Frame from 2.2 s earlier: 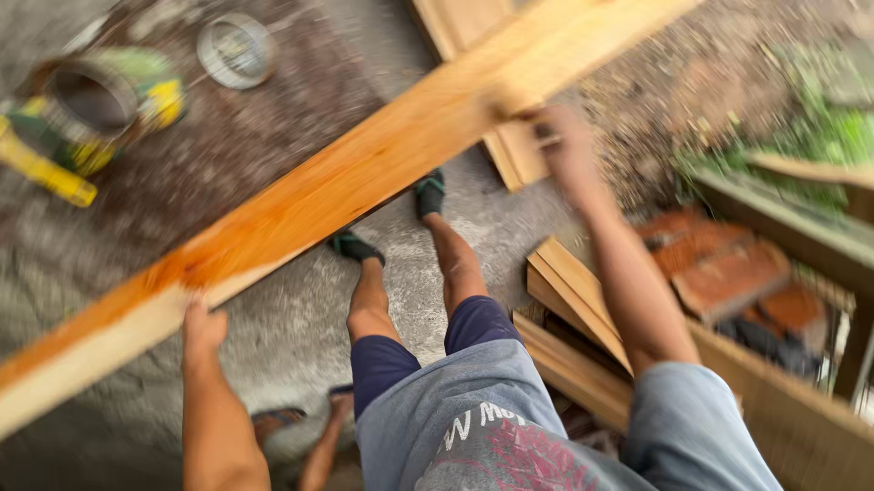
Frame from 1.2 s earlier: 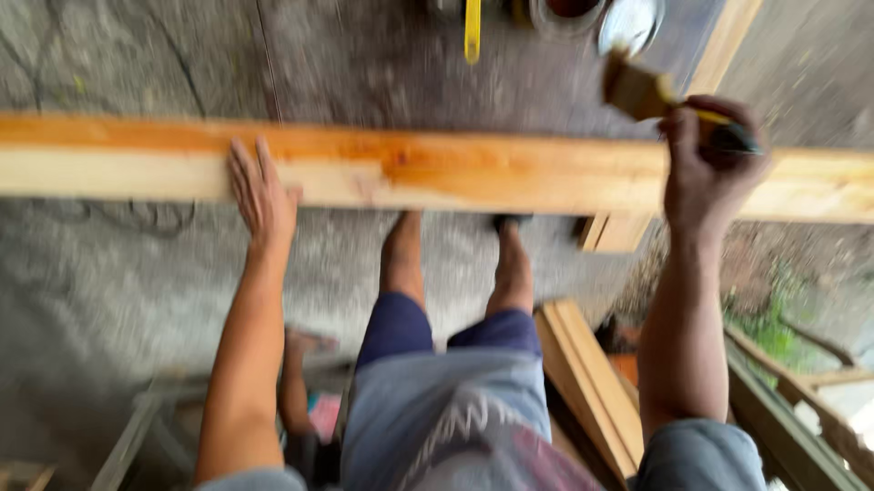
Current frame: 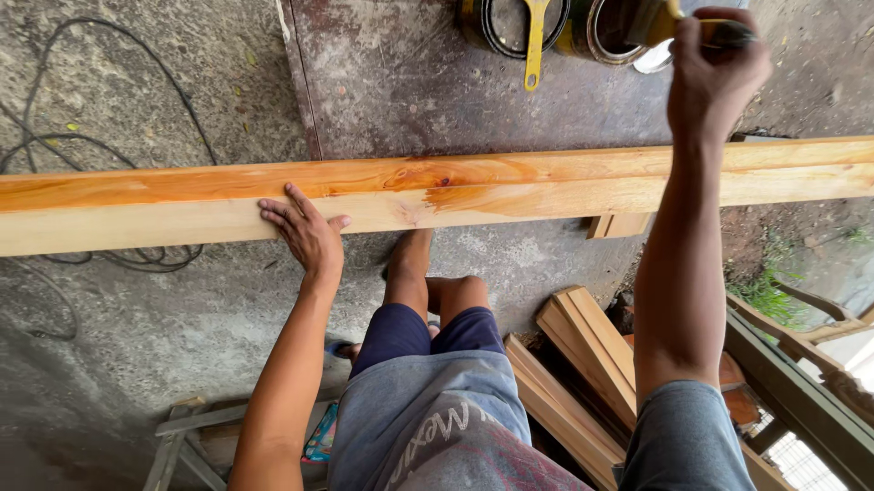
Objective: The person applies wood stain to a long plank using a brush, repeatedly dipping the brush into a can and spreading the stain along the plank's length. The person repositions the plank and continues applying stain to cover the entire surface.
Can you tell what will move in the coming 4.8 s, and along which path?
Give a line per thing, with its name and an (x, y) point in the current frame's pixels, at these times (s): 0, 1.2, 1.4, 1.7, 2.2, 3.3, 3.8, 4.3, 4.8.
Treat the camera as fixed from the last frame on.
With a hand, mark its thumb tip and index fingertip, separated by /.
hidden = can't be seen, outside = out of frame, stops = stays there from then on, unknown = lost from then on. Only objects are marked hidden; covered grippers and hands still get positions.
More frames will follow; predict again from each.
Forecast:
yellow-handled stain brush with black tip: (679, 25) (331, 195) (157, 213) (316, 205) (475, 207) (504, 213) (522, 210) (541, 207) (461, 192)
left hand: (349, 219)/(286, 189) (96, 206)/(80, 205) (87, 212)/(43, 185) (110, 208)/(61, 175) (106, 182)/(64, 179) (114, 180)/(53, 173) (120, 192)/(52, 186) (113, 191)/(54, 184) (109, 196)/(56, 188)
right hand: (690, 24)/(692, 16) (336, 216)/(337, 209) (175, 237)/(169, 225) (317, 202)/(319, 195) (466, 183)/(455, 197) (508, 208)/(499, 212) unknown

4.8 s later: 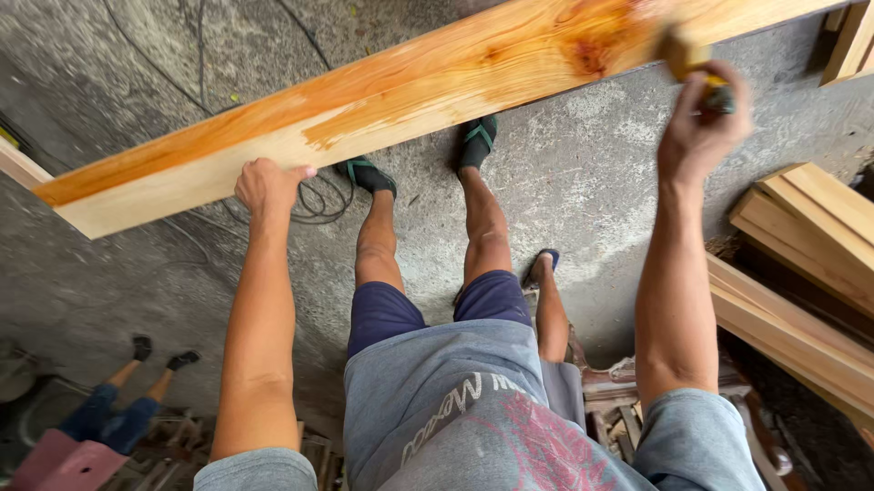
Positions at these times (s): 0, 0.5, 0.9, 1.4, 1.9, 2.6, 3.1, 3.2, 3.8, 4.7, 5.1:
yellow-handled stain brush with black tip: (696, 71) (386, 157) (275, 180) (494, 253) (657, 413) outside outside outside outside outside (253, 205)
left hand: (312, 173)/(274, 174) (274, 203)/(237, 173) (221, 316)/(203, 304) (223, 310)/(240, 323) (264, 266)/(251, 257) (314, 259)/(318, 283) (423, 322)/(421, 340) (436, 327)/(431, 346) (460, 317)/(458, 333) (378, 328)/(383, 333) (272, 401)/(286, 400)
right hand: (695, 72)/(698, 60) (402, 170)/(401, 158) (291, 196)/(272, 183) (480, 235)/(494, 229) (660, 413)/(678, 408) outside outside outside outside outside (261, 214)/(263, 193)

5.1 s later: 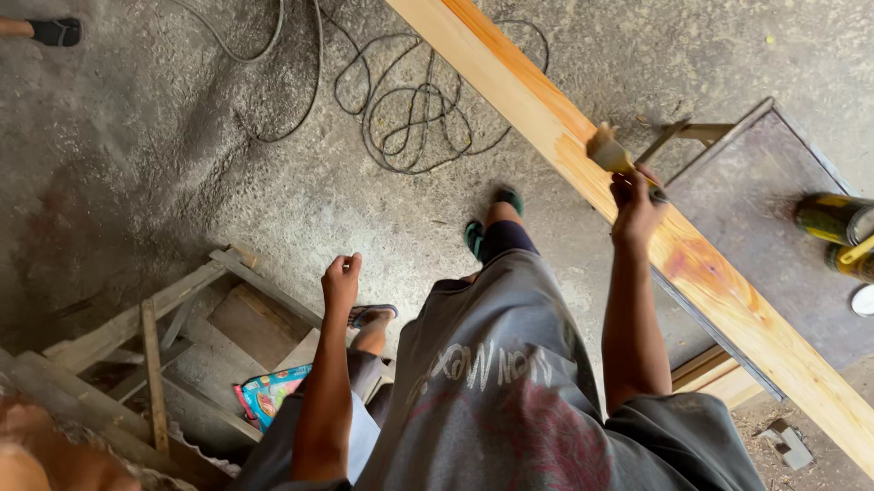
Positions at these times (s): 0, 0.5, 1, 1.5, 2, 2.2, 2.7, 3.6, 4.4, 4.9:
yellow-handled stain brush with black tip: (623, 164) (419, 54) (482, 65) outside (521, 75) (488, 60) (600, 138) (462, 47) outside (432, 3)
left hand: (360, 257)/(356, 267) (318, 215)/(316, 217) (314, 38)/(318, 48) (368, 8)/(369, 7) (375, 7)/outside outside outside outside outside outside
right hand: (637, 175)/(638, 167) (421, 64)/(426, 57) (484, 68)/(487, 66) outside (522, 73)/(520, 67) (482, 83)/(491, 72) (601, 150)/(596, 145) (452, 61)/(460, 51) outside (426, 16)/(434, 9)

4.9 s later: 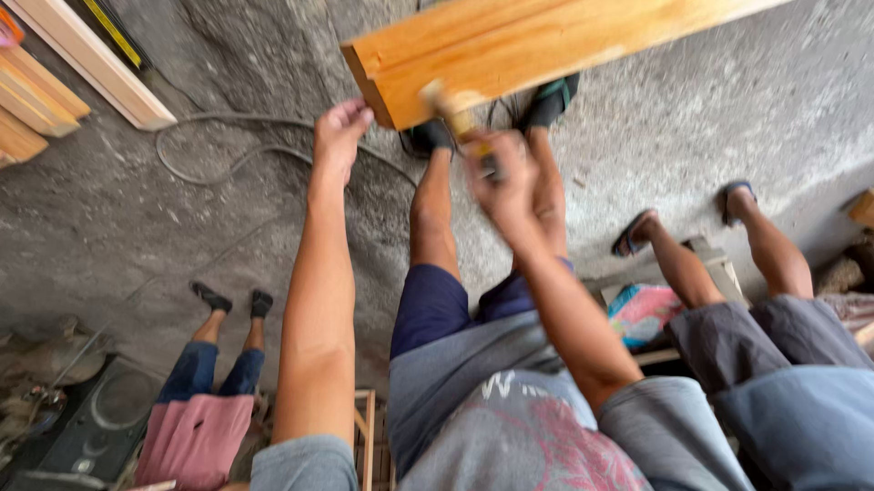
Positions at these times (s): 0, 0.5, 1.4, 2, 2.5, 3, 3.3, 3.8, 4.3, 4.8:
yellow-handled stain brush with black tip: (462, 128) (525, 114) (828, 3) (795, 24) (640, 81) (649, 82) (758, 74) outside outside outside
left hand: (369, 113)/(369, 102) (375, 108)/(375, 97) (357, 107)/(348, 88) (345, 121)/(338, 110) (345, 122)/(338, 117) (353, 118)/(342, 107) (368, 139)/(357, 125) (534, 133)/(507, 118) (586, 96)/(571, 74) (582, 96)/(569, 78)
right hand: (469, 149)/(472, 136) (530, 144)/(542, 133) (816, 15)/(820, 17) (776, 39)/(791, 26) (634, 100)/(643, 91) (666, 101)/(675, 88) (778, 90)/(782, 72) outside outside outside

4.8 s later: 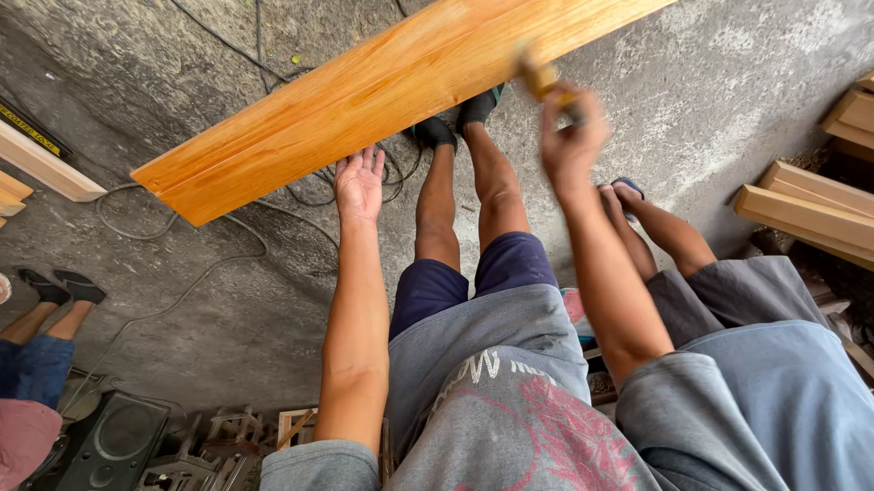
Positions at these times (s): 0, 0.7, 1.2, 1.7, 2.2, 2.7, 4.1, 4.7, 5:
yellow-handled stain brush with black tip: (549, 87) (598, 52) (620, 13) (424, 95) outside outside outside outside outside
long stained wooden plank: (389, 87) (389, 87) (389, 87) (389, 87) (389, 87) (389, 87) outside outside outside
left hand: (357, 155)/(348, 138) (362, 146)/(354, 124) (372, 163)/(360, 138) (365, 206)/(359, 193) (441, 137)/(431, 123) (628, 36)/(604, 29) (615, 54)/(607, 41) (646, 39)/(624, 28) (654, 32)/(630, 18)
right hand: (541, 99)/(545, 90) (637, 50)/(638, 46) (620, 46)/(630, 23) (438, 118)/(427, 81) outside outside outside outside outside

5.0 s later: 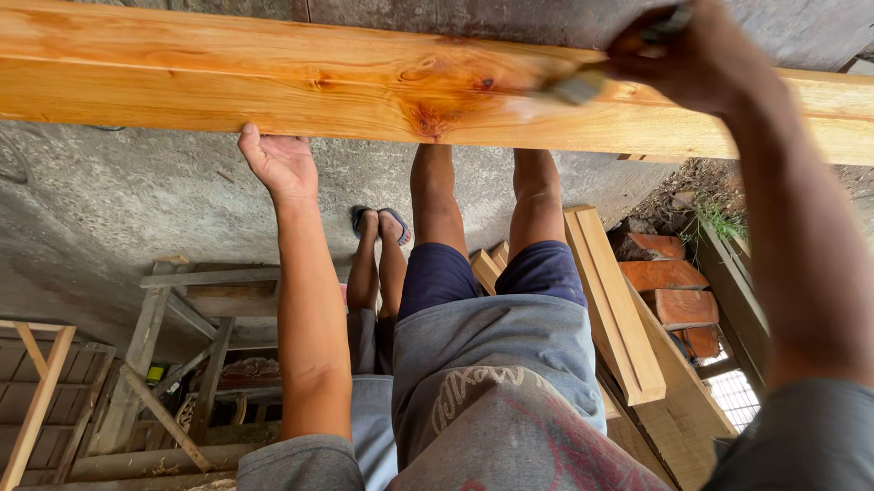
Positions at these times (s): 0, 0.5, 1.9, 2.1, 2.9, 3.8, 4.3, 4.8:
yellow-handled stain brush with black tip: (608, 65) (534, 71) hidden outside (256, 36) outside hidden hidden
long stained wooden plank: (457, 93) (427, 87) (76, 92) (96, 81) (193, 79) (226, 51) stops
left hand: (247, 127)/(251, 96) (254, 122)/(264, 97) (155, 130)/(170, 105) (146, 130)/(161, 102) (135, 124)/(144, 98) (181, 143)/(196, 116) (114, 119)/(127, 94) (140, 119)/(141, 97)
right hand: (602, 68)/(608, 51) (551, 71)/(561, 58) unknown

